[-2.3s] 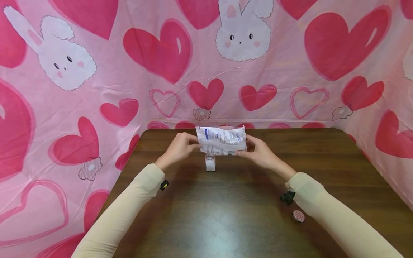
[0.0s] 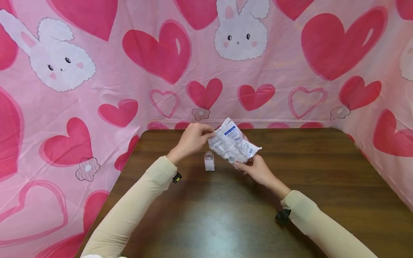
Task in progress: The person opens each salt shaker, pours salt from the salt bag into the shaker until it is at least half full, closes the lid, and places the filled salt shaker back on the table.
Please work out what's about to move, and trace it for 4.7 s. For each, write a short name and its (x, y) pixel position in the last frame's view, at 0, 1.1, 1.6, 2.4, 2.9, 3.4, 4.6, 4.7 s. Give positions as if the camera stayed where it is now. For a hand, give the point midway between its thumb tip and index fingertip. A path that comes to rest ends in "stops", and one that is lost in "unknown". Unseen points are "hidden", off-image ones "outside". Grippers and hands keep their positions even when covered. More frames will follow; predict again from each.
white salt bag with blue print: (233, 143) (238, 143) (238, 144) (242, 151) (249, 153) (257, 157) (279, 159) (281, 159)
left hand: (216, 134) (227, 127) (233, 127) (242, 132) (250, 131) (261, 135) (284, 139) (286, 139)
right hand: (237, 161) (239, 162) (245, 162) (243, 164) (249, 164) (256, 168) (278, 173) (281, 174)

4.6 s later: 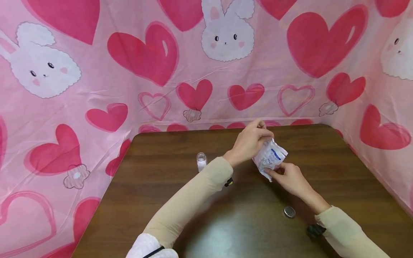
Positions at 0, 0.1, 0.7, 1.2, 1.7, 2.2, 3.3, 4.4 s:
white salt bag with blue print: (270, 158) (272, 158) (279, 160) (280, 159) (282, 157) (283, 159) (287, 158) (289, 160)
left hand: (273, 137) (275, 138) (285, 141) (277, 141) (277, 161) (274, 164) stops
right hand: (269, 172) (272, 173) (278, 173) (278, 169) (281, 168) (281, 170) (301, 163) (308, 160)

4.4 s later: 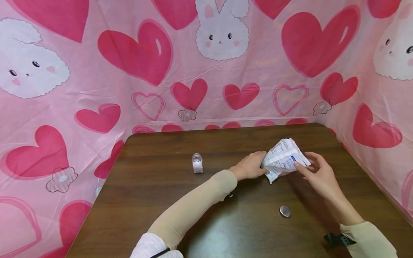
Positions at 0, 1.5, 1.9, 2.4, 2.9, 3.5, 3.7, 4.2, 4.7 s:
left hand: (270, 164) (268, 166) (255, 177) (235, 182) (209, 175) (186, 164) (187, 164) (192, 161) (195, 162)
right hand: (303, 159) (306, 155) (299, 160) (285, 172) (280, 183) (281, 203) (280, 208) (279, 212) (278, 213)

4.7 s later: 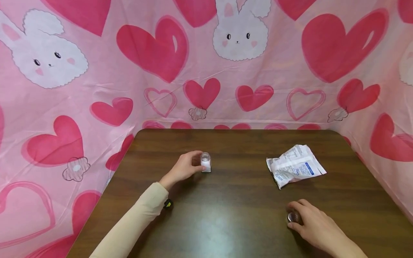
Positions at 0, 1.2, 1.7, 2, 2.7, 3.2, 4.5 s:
round metal shaker lid: (292, 217) (292, 218) (291, 218) (289, 216) (287, 208) (286, 201) (271, 183)
right hand: (288, 220) (289, 224) (288, 224) (286, 222) (285, 215) (284, 207) (268, 186)

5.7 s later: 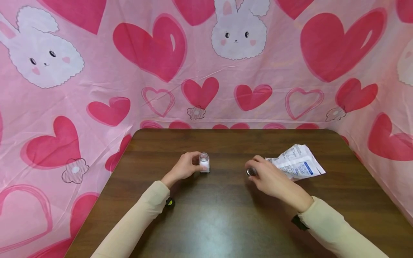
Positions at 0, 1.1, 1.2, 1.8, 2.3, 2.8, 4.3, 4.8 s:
round metal shaker lid: (251, 172) (241, 162) (240, 161) (230, 158) (222, 155) (215, 154) (203, 155) (203, 155)
right hand: (248, 176) (237, 165) (236, 164) (227, 161) (218, 159) (210, 157) (200, 159) (199, 159)

